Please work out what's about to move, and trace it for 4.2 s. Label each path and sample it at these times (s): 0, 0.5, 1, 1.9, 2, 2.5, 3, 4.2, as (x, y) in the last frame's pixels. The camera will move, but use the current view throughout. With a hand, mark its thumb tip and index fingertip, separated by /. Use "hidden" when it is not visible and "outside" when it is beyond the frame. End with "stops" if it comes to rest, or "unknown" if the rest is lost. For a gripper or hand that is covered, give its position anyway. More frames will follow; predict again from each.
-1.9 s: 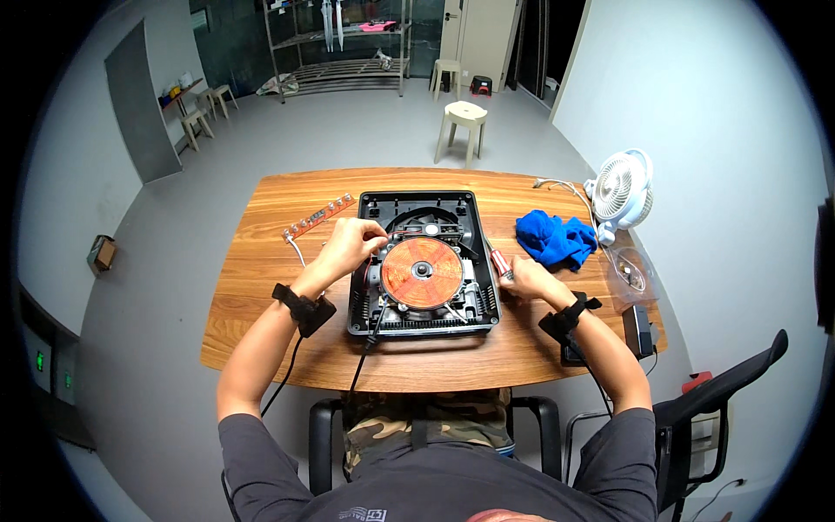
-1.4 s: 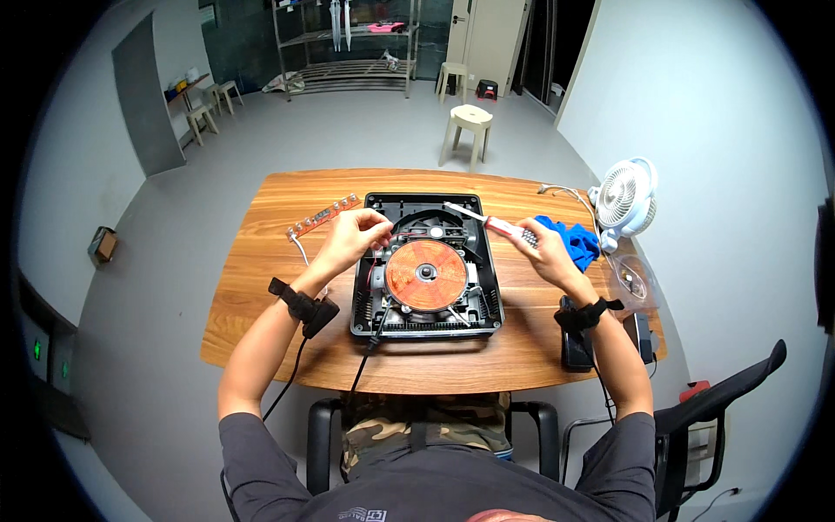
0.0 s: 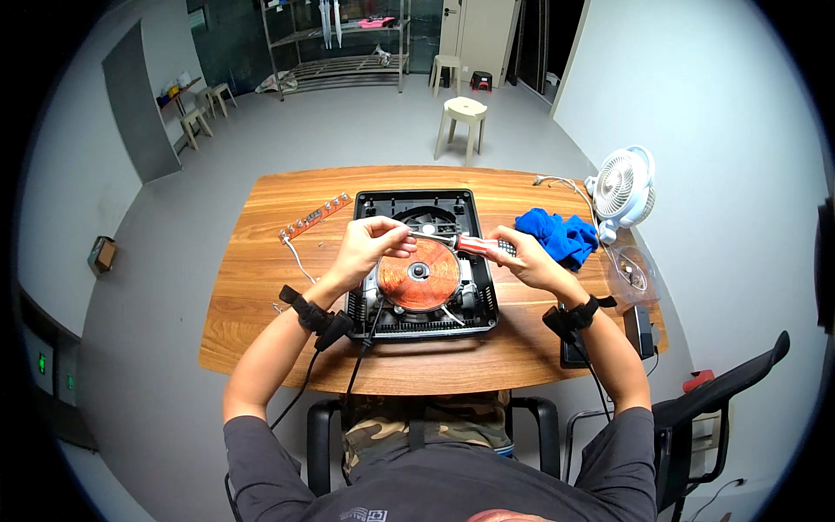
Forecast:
red and gray handled screwdriver: (474, 244) (490, 220) (504, 195) (478, 197) (477, 197) (467, 199) (468, 194) (471, 193)
small metal screw: (410, 234) (424, 223) (468, 218) (457, 221) (456, 221) (455, 225) (461, 228) (462, 229)
left hand: (403, 229)/(409, 231) (420, 224)/(424, 224) (429, 237)/(431, 219) (433, 241)/(436, 229) stops
right hand: (485, 250)/(486, 248) (510, 222)/(512, 213) (513, 186)/(523, 177) (479, 190)/(487, 177) (478, 190)/(486, 177) (463, 185)/(481, 176) (463, 167)/(480, 160) (465, 169)/(486, 174)

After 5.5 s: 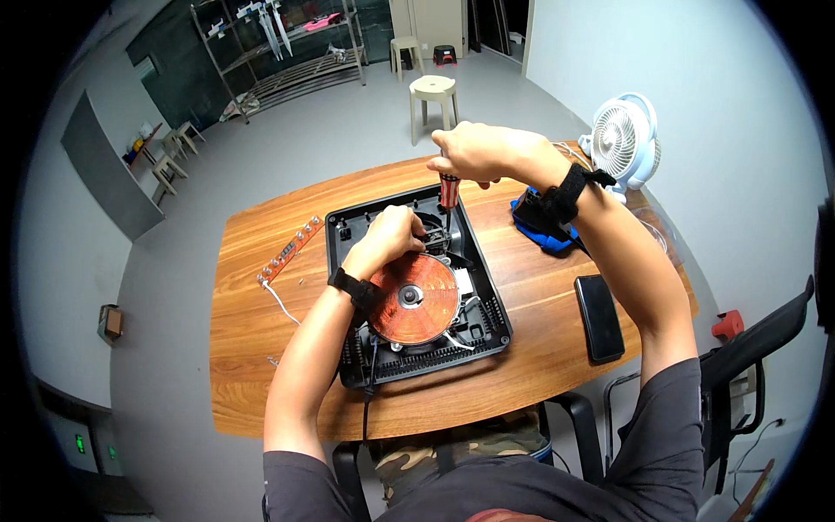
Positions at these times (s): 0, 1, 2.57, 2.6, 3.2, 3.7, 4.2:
right hand: (433, 163)/(456, 155) (439, 166)/(472, 159) (441, 173)/(446, 153) (441, 172)/(446, 153) (436, 174)/(439, 164) (438, 175)/(444, 159) (444, 188)/(458, 173)

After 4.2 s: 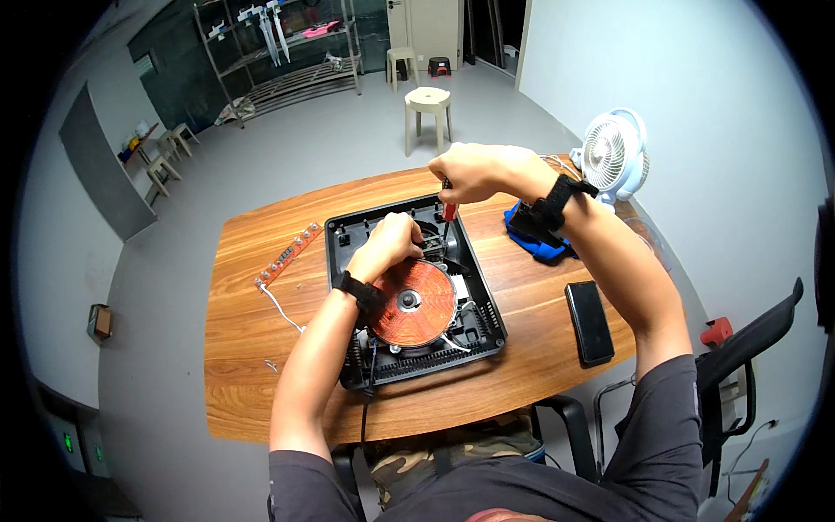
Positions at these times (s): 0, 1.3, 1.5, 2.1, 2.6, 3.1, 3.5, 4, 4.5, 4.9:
red and gray handled screwdriver: (449, 209) (446, 207) (448, 208) (447, 206) (409, 187) (384, 205) (380, 205) (383, 201) (388, 201) (409, 199)
small metal screw: (299, 286) hidden hidden hidden (339, 253) (345, 243) (343, 243) (341, 239) (343, 241) (364, 250)
left hand: (416, 255)/(415, 241) (299, 282)/(299, 275) (299, 281)/(301, 276) (316, 270)/(314, 268) (337, 260)/(338, 256) (344, 247)/(345, 243) (337, 244)/(341, 240) (336, 240)/(342, 236) (338, 239)/(347, 235) (362, 254)/(363, 245)
right hand: (441, 197)/(454, 183) (443, 192)/(460, 182) (442, 193)/(459, 183) (440, 191)/(457, 185) (408, 171)/(422, 163) (389, 189)/(397, 179) (387, 191)/(394, 180) (394, 185)/(400, 175) (400, 181)/(404, 175) (413, 186)/(420, 174)

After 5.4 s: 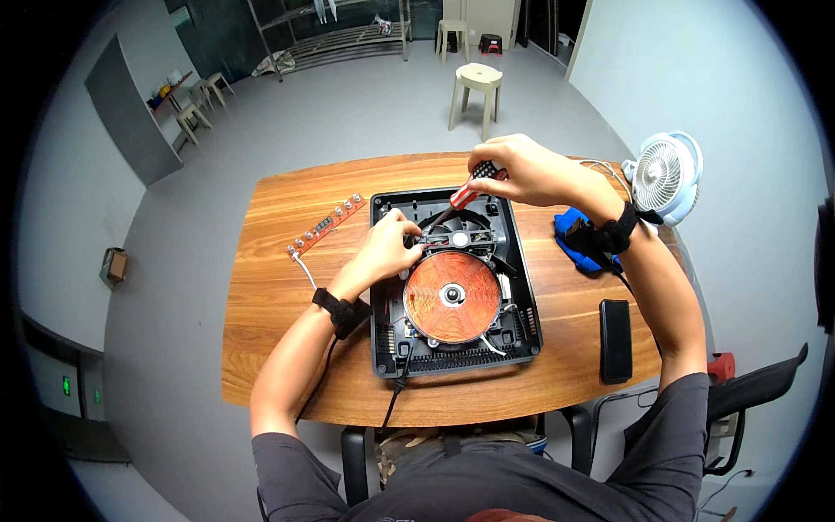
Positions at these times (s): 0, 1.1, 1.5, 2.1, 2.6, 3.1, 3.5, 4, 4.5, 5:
red and gray handled screwdriver: (465, 196) (422, 212) (417, 213) (421, 211) (424, 209) (427, 207) (427, 209) (425, 210) (430, 211) (423, 210)
right hand: (471, 189)/(478, 173) (421, 207)/(430, 179) (396, 187)/(422, 173) (396, 182)/(423, 171) (407, 184)/(421, 166) (408, 178)/(427, 161) (410, 187)/(432, 171) (414, 194)/(410, 175) (417, 194)/(423, 168) (406, 187)/(415, 164)

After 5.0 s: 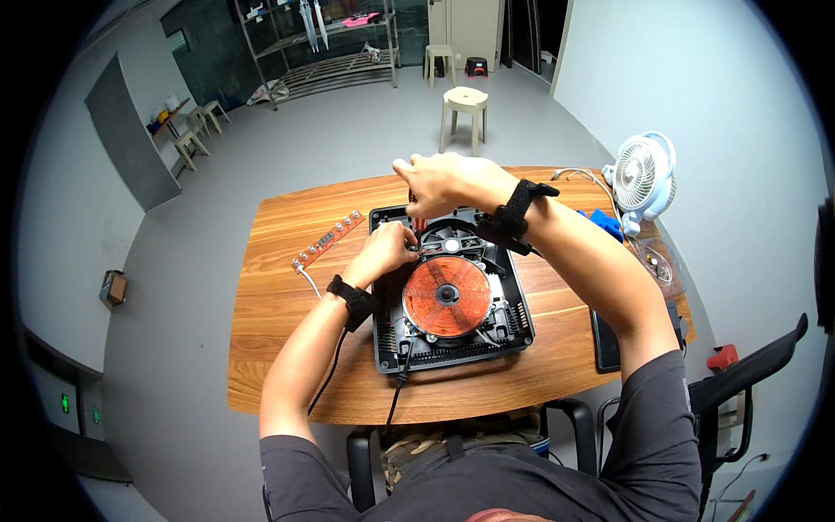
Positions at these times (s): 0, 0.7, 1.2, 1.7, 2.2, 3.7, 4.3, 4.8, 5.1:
red and gray handled screwdriver: (417, 219) (415, 218) (420, 219) (420, 221) (422, 218) (419, 225) (421, 224) (418, 212) (430, 199)
left hand: (415, 258)/(411, 245) (413, 258)/(412, 245) (415, 257)/(411, 244) (414, 258)/(411, 246) (415, 259)/(411, 245) (414, 259)/(411, 245) (414, 258)/(411, 245) (416, 233)/(410, 223) (417, 209)/(414, 204)
right hand: (402, 199)/(409, 178) (412, 203)/(405, 190) (412, 203)/(421, 184) (411, 210)/(428, 191) (408, 201)/(417, 187) (415, 216)/(424, 202) (417, 212)/(429, 203) (419, 199)/(425, 191) (435, 199)/(464, 190)

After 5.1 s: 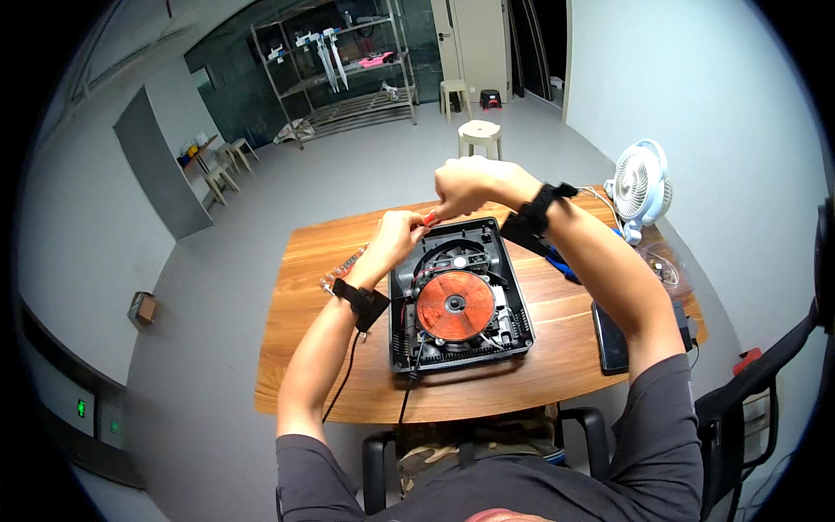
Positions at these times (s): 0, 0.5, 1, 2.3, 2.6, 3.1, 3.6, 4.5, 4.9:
red and gray handled screwdriver: (432, 218) (523, 257) (542, 278) stops
narrow orange circuit board with white cable: (347, 266) (347, 266) (351, 263) (340, 254) (354, 239) (440, 231) (447, 233) (443, 239) (442, 239)
left hand: (426, 230)/(424, 226) (450, 256)/(453, 240) (343, 279)/(340, 267) (329, 274)/(326, 268) (336, 262)/(332, 255) (414, 243)/(413, 239) (416, 244)/(420, 236) (388, 252)/(394, 241) (399, 256)/(397, 243)
right hand: (437, 218)/(464, 210) (525, 274)/(537, 277) (539, 289)/(556, 288) (534, 291)/(560, 293) (536, 262)/(557, 261) (492, 234)/(486, 211) (488, 238)/(484, 225) (490, 242)/(485, 230) (490, 242)/(487, 231)

